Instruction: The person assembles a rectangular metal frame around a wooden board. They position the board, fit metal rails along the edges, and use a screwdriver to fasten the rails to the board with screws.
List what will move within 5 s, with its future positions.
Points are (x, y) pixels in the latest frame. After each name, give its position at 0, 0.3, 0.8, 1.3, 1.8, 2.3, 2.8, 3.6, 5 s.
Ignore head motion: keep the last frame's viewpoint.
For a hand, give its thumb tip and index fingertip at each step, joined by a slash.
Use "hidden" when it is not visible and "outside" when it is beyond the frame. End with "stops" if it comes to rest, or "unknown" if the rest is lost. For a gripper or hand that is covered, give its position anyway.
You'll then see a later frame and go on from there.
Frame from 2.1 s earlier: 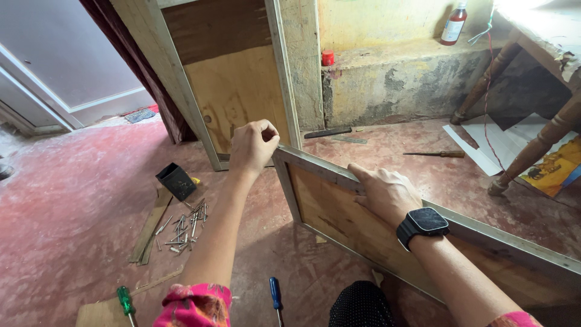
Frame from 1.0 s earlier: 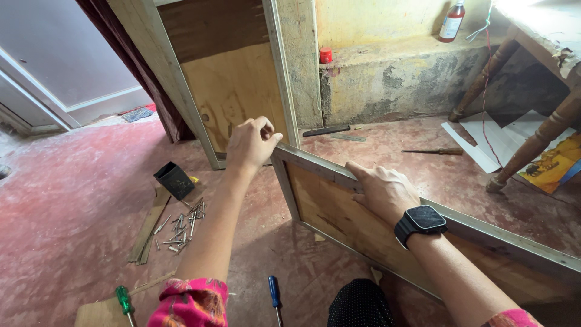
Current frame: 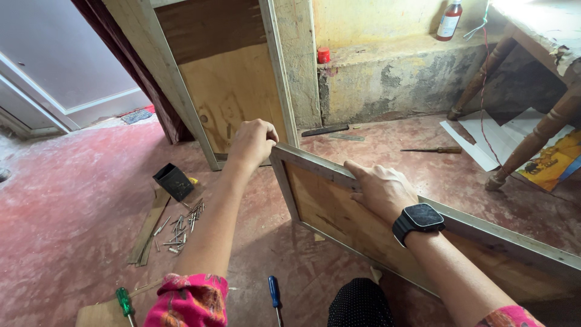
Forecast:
left hand: (274, 141)/(277, 139) (275, 140)/(274, 136) (274, 133)/(274, 135) (274, 135)/(273, 132) (268, 133)/(268, 133) (279, 139)/(266, 141) (278, 136)/(272, 131) (268, 138)/(272, 137) (276, 140)/(258, 135)

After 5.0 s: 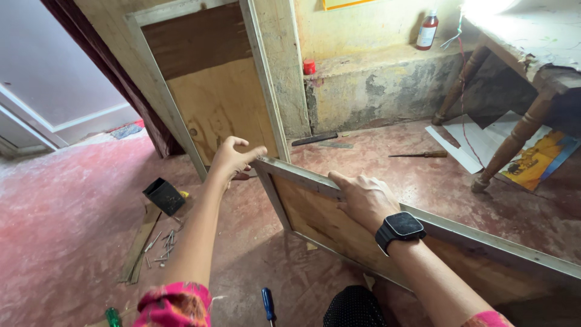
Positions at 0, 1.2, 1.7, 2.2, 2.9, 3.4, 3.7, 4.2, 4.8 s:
blue-handled screwdriver: (269, 308) (196, 156) (237, 126) (241, 130) (251, 134) (253, 135) (254, 135) (252, 136) (249, 122)
left hand: (263, 152)/(245, 148) (207, 137)/(218, 140) (261, 122)/(255, 143) (260, 125)/(250, 150) (264, 128)/(259, 152) (265, 127)/(258, 153) (265, 128)/(259, 155) (263, 133)/(253, 139) (265, 114)/(242, 118)

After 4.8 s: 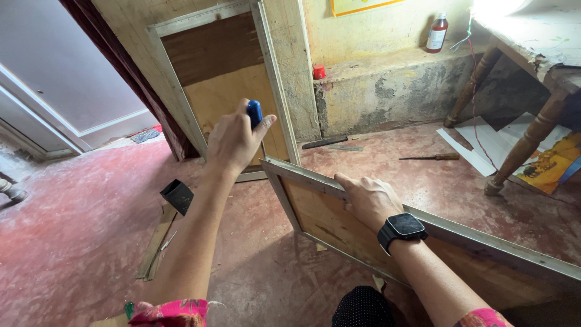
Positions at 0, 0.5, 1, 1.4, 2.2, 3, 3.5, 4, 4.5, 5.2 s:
blue-handled screwdriver: (257, 121) (254, 116) (260, 126) (260, 123) (257, 127) (260, 132) (261, 133) (262, 134) (265, 136) (267, 137)
left hand: (275, 117)/(253, 121) (274, 110)/(252, 112) (266, 103)/(252, 119) (265, 100)/(253, 107) (260, 101)/(249, 111) (267, 118)/(247, 128) (269, 115)/(251, 124) (268, 119)/(250, 128) (275, 118)/(259, 119) (276, 118)/(260, 119)

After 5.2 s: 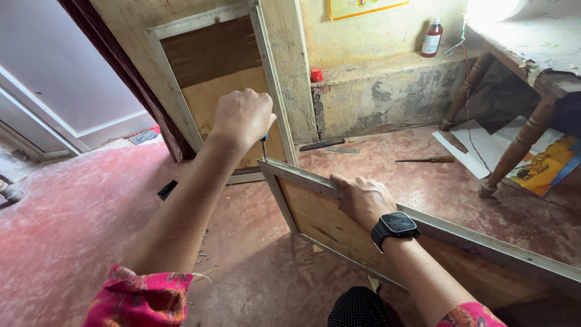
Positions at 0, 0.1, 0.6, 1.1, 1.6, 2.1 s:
blue-handled screwdriver: (263, 137) (264, 139) (266, 144) (264, 147) stops
left hand: (272, 118)/(256, 120) (275, 119)/(260, 118) (265, 120)/(265, 124) (261, 135)/(269, 124) (257, 139)/(254, 138) (273, 140)/(254, 134)

